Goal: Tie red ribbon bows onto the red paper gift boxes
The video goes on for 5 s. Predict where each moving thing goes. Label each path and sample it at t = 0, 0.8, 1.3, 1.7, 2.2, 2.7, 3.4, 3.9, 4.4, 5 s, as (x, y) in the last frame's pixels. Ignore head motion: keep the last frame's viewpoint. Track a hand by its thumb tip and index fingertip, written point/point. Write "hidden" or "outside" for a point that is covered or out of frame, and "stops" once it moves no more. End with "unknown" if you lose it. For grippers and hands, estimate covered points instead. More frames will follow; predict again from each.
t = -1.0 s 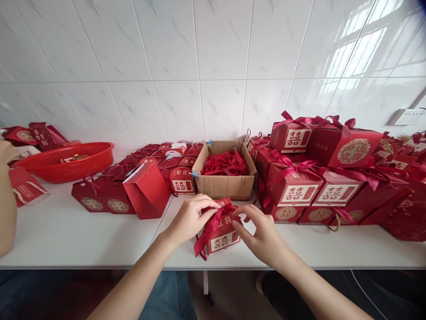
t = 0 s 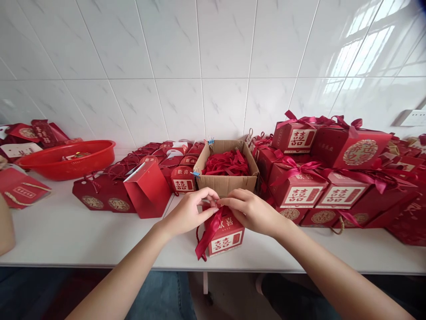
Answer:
left hand: (217, 208)/(219, 203) (217, 207)/(217, 198) (217, 205)/(217, 198) (210, 201)/(215, 202) (215, 203)/(217, 206) (214, 205)/(215, 208) (215, 214)/(213, 214) (214, 207)/(211, 212) (209, 204)/(206, 210) (219, 204)/(207, 211)
right hand: (232, 207)/(217, 204) (232, 205)/(218, 201) (233, 209)/(218, 208) (236, 218)/(213, 220) (232, 199)/(219, 199) (229, 207)/(221, 199) (229, 205)/(218, 206) (231, 209)/(213, 210) (230, 222)/(213, 223) (232, 208)/(225, 207)

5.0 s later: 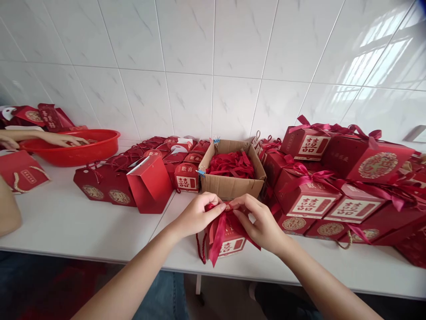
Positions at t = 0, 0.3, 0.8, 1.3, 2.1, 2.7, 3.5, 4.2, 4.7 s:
left hand: (224, 206)/(211, 212) (230, 211)/(214, 211) (227, 218)/(226, 210) (231, 214)/(226, 214) (229, 217)/(216, 220) (229, 210)/(224, 217) (228, 209)/(217, 213) (225, 202)/(221, 213) (223, 196)/(220, 211)
right hand: (237, 211)/(230, 209) (239, 206)/(234, 205) (239, 209)/(238, 207) (237, 211)/(236, 206) (238, 209)/(243, 209) (238, 205)/(249, 219) (250, 199)/(245, 208) (228, 218)/(228, 218) (228, 221)/(230, 223)

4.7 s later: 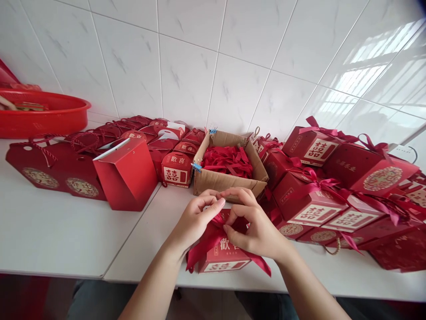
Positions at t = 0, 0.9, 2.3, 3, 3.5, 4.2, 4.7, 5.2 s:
red double-happiness gift box: (224, 247) (225, 245) hidden (336, 155) (334, 154) (316, 156) stops
red satin ribbon bow: (220, 227) (225, 229) hidden (348, 132) (343, 131) (308, 116) stops
plain red paper gift box: (126, 174) (126, 174) (126, 174) (126, 174) (126, 174) (126, 174) (124, 170) (133, 186)
left hand: (224, 199)/(219, 217) (208, 190)/(214, 216) (217, 193)/(209, 194) (219, 196)/(212, 198) (219, 197)/(213, 199) (182, 180)/(158, 171) (141, 184)/(95, 168) (123, 177)/(107, 175)
right hand: (228, 229)/(232, 233) (266, 230)/(258, 220) unknown

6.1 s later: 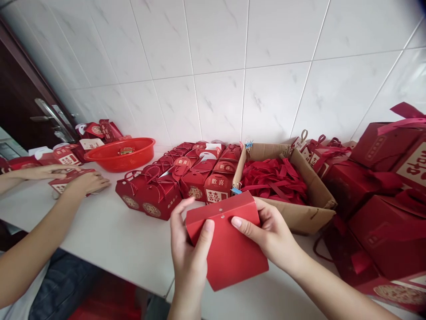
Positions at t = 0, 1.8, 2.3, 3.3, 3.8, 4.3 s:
plain red paper gift box: (230, 242) (272, 288) (268, 294) (262, 303) (256, 307) (255, 302)
left hand: (210, 215)/(195, 201) (262, 248)/(243, 212) (258, 265)/(249, 234) (252, 267)/(247, 239) stops
right hand: (233, 219)/(229, 212) (282, 228)/(276, 237) (277, 229)/(265, 227) (267, 232)/(254, 231) (241, 208)/(243, 210) (243, 215)/(237, 213)

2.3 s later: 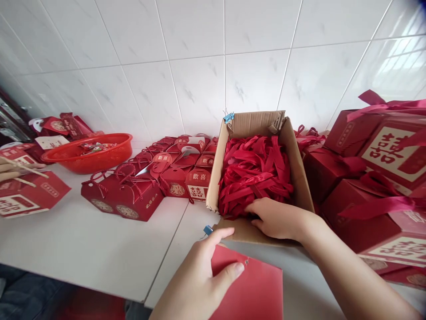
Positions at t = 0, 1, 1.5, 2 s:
plain red paper gift box: (246, 286) (240, 296) (234, 301) (234, 296)
right hand: (257, 220)/(247, 220) (247, 224)/(236, 224) (222, 202)/(225, 204) (225, 209)/(220, 208)

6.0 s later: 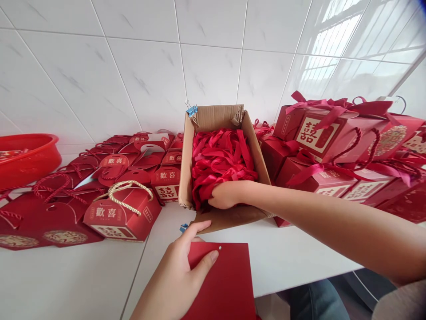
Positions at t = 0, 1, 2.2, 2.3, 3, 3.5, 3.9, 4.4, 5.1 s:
plain red paper gift box: (220, 281) (227, 231) (227, 243) stops
red strap with flower-shaped end: hidden (277, 145) hidden (225, 274) (173, 237) (172, 247) (176, 244) (179, 234) (177, 227)
small gold fastener: hidden hidden (227, 235) (233, 185) (182, 227) (189, 233) (191, 236) (194, 238) (189, 235)
left hand: (213, 245)/(209, 222) (222, 196)/(210, 173) unknown
right hand: (208, 200)/(214, 205) (310, 105)/(305, 114) unknown

